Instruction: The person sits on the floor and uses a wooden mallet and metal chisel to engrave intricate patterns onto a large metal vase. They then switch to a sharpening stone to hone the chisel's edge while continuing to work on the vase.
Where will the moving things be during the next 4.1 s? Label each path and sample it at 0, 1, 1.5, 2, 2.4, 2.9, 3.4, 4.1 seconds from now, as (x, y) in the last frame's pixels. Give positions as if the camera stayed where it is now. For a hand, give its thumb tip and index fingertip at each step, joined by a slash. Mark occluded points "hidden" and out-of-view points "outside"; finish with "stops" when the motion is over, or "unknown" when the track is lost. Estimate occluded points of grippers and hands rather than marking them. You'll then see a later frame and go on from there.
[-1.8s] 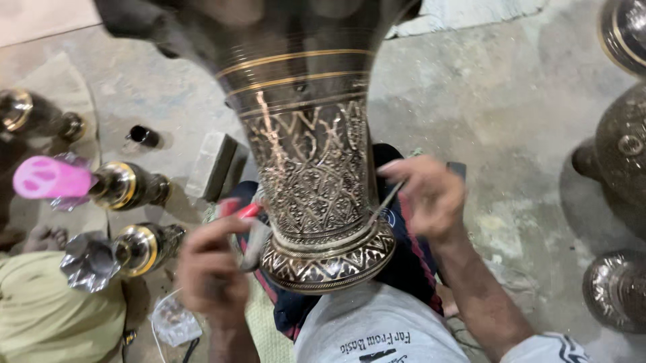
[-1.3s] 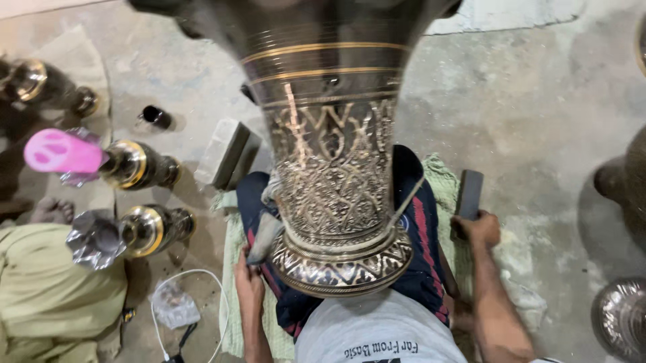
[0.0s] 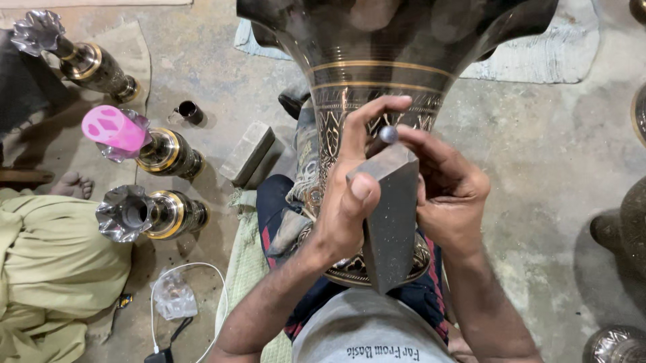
dark grey sharpening stone: (389, 217) (185, 247) (235, 257) (233, 246) (224, 205) (219, 196) (407, 148) (392, 141)
dark-handled engraving chisel: (389, 135) (515, 165) (484, 202) (474, 219) (487, 224) (474, 210) stops
left hand: (353, 186)/(406, 165) (193, 231)/(190, 221) (254, 252)/(229, 249) (248, 239)/(222, 242) (240, 201)/(212, 202) (208, 227)/(222, 171) (392, 138)/(408, 107) (403, 117)/(400, 82)
right hand: (399, 168)/(409, 133) (527, 166)/(518, 156) (482, 209)/(479, 204) (473, 223)/(469, 218) (487, 228)/(483, 225) (434, 253)/(466, 217) (397, 227)/(458, 211) (398, 220)/(456, 208)

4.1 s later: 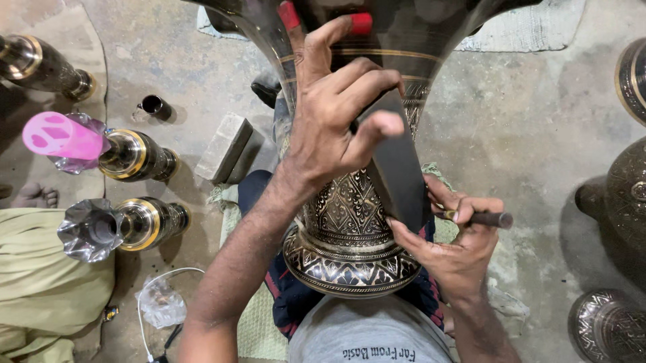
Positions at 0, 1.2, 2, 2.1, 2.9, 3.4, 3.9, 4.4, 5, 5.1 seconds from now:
dark grey sharpening stone: (396, 166) (405, 183) (401, 177) (402, 179) (398, 175) (399, 172) (398, 172) (396, 174) (393, 170) (391, 170)
dark-handled engraving chisel: (472, 217) (488, 235) (517, 247) (491, 239) (453, 238) (443, 237) (443, 246) (440, 244) (438, 231) (437, 236)
left hand: (406, 133)/(395, 78) (438, 111)/(426, 95) (431, 112)/(417, 107) (431, 116)/(418, 107) (412, 111)/(419, 101) (418, 118)/(419, 105) (422, 113)/(420, 106) (424, 106)/(420, 100) (417, 97)/(416, 100) (419, 96)/(420, 100)
right hand: (394, 224)/(457, 213) (397, 243)/(468, 227) (517, 249)/(514, 245) (493, 252)/(496, 244) (445, 233)/(444, 214) (438, 248)/(434, 222) (444, 255)/(434, 226) (439, 243)/(432, 215) (435, 237)/(427, 212) (432, 238)/(423, 210)

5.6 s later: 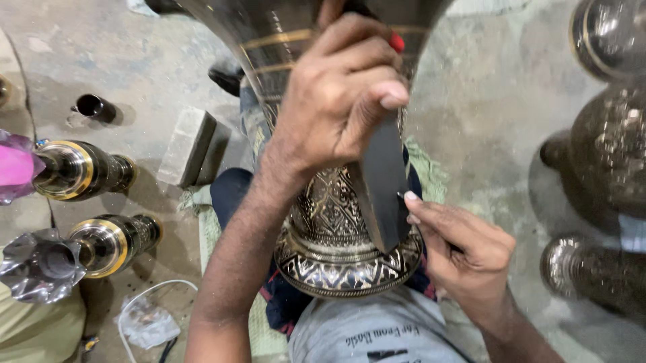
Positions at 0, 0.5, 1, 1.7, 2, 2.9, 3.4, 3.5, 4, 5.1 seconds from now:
dark-handled engraving chisel: (432, 224) (433, 231) (434, 248) (430, 226) (429, 219) (432, 226) (429, 230) (428, 223) (429, 231) (435, 238)

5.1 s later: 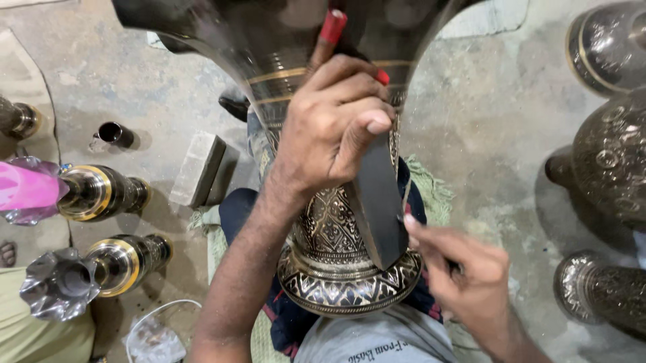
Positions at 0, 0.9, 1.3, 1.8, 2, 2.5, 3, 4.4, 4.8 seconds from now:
dark-handled engraving chisel: (432, 248) (433, 226) (480, 224) (448, 231) (449, 226) (446, 222) (448, 222) (437, 215) (432, 208)
left hand: (391, 115)/(386, 115) (395, 117)/(394, 116) (404, 120)/(394, 116) (405, 127)/(399, 113) (407, 128)/(396, 115) (406, 129)/(399, 115) (406, 129)/(397, 116) (407, 124)/(394, 122) (399, 122)/(391, 122)
right hand: (422, 232)/(411, 210) (428, 226)/(416, 202) (452, 219)/(465, 194) (430, 224)/(427, 208) (429, 222)/(426, 208) (428, 214)/(429, 201) (420, 221)/(426, 205) (410, 218)/(414, 204) (405, 215)/(406, 201)

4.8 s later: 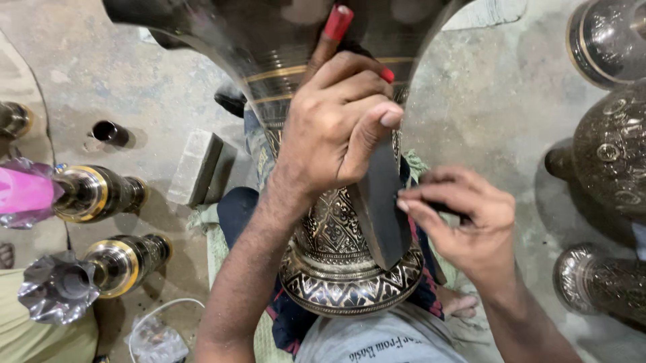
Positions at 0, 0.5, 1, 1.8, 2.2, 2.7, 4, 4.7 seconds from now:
dark-handled engraving chisel: (438, 207) (439, 217) (442, 226) (435, 209) (436, 207) (441, 221) (439, 215) (435, 207)
left hand: (406, 122)/(397, 122) (396, 115)/(389, 116) stops

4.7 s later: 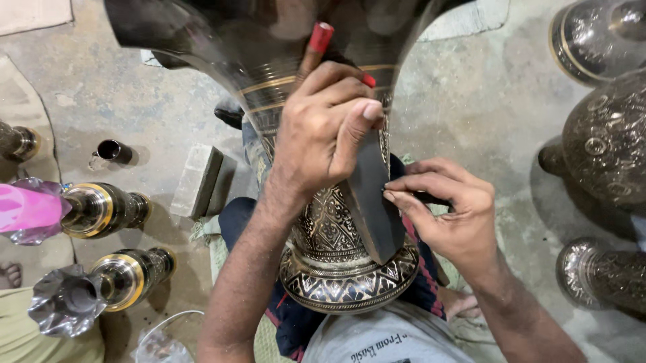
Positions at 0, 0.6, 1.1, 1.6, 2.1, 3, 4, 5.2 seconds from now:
dark-handled engraving chisel: (424, 198) (425, 204) (425, 204) (450, 219) (439, 216) hidden (444, 217) (439, 216)
left hand: (379, 108)/(374, 119) (378, 108)/(375, 117) (371, 105)/(373, 113) (386, 104)/(380, 108) (395, 105)/(391, 108) (397, 101)/(393, 105) (402, 110)/(395, 109) (401, 115)/(394, 113)
right hand: (400, 206)/(399, 192) (401, 209)/(402, 196) (401, 206)/(400, 191) (427, 213)/(427, 201) (417, 209)/(417, 200) (439, 237)/(436, 234) (424, 212)/(423, 202) (422, 219)/(427, 201)

